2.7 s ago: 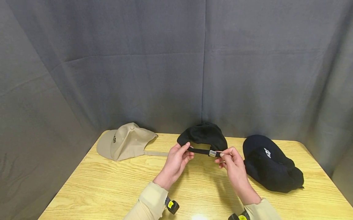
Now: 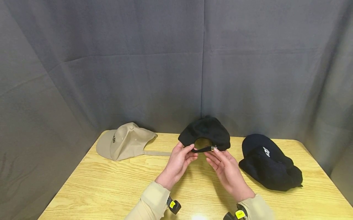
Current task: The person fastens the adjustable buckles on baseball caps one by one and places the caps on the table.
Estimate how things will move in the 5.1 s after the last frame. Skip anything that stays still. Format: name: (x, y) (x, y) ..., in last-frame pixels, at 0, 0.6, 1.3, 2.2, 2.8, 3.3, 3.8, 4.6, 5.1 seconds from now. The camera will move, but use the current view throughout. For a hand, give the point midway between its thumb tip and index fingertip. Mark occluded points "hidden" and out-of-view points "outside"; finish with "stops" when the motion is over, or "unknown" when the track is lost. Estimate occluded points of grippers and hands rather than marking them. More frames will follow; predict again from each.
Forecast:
black baseball cap with white lettering: (205, 132) (204, 132) (204, 132) (204, 134) (204, 134) (204, 134) (205, 135) (209, 145) (209, 143)
left hand: (193, 142) (191, 140) (185, 134) stops
right hand: (213, 148) (214, 147) (217, 146) (219, 147) (220, 147) (219, 147) (223, 148) (228, 142) (232, 143)

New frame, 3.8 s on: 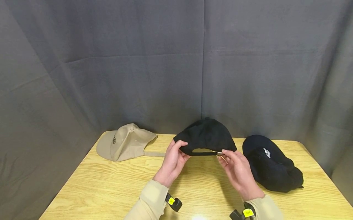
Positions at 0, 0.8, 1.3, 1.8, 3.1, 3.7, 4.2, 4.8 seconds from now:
black baseball cap with white lettering: (206, 136) (209, 146) (209, 144) (213, 146) (214, 159) stops
left hand: (186, 138) (188, 137) (187, 137) (193, 141) (198, 153) (199, 155) (201, 158) (195, 150)
right hand: (223, 149) (229, 142) (232, 144) (232, 144) (234, 150) (236, 148) (235, 147) (234, 145)

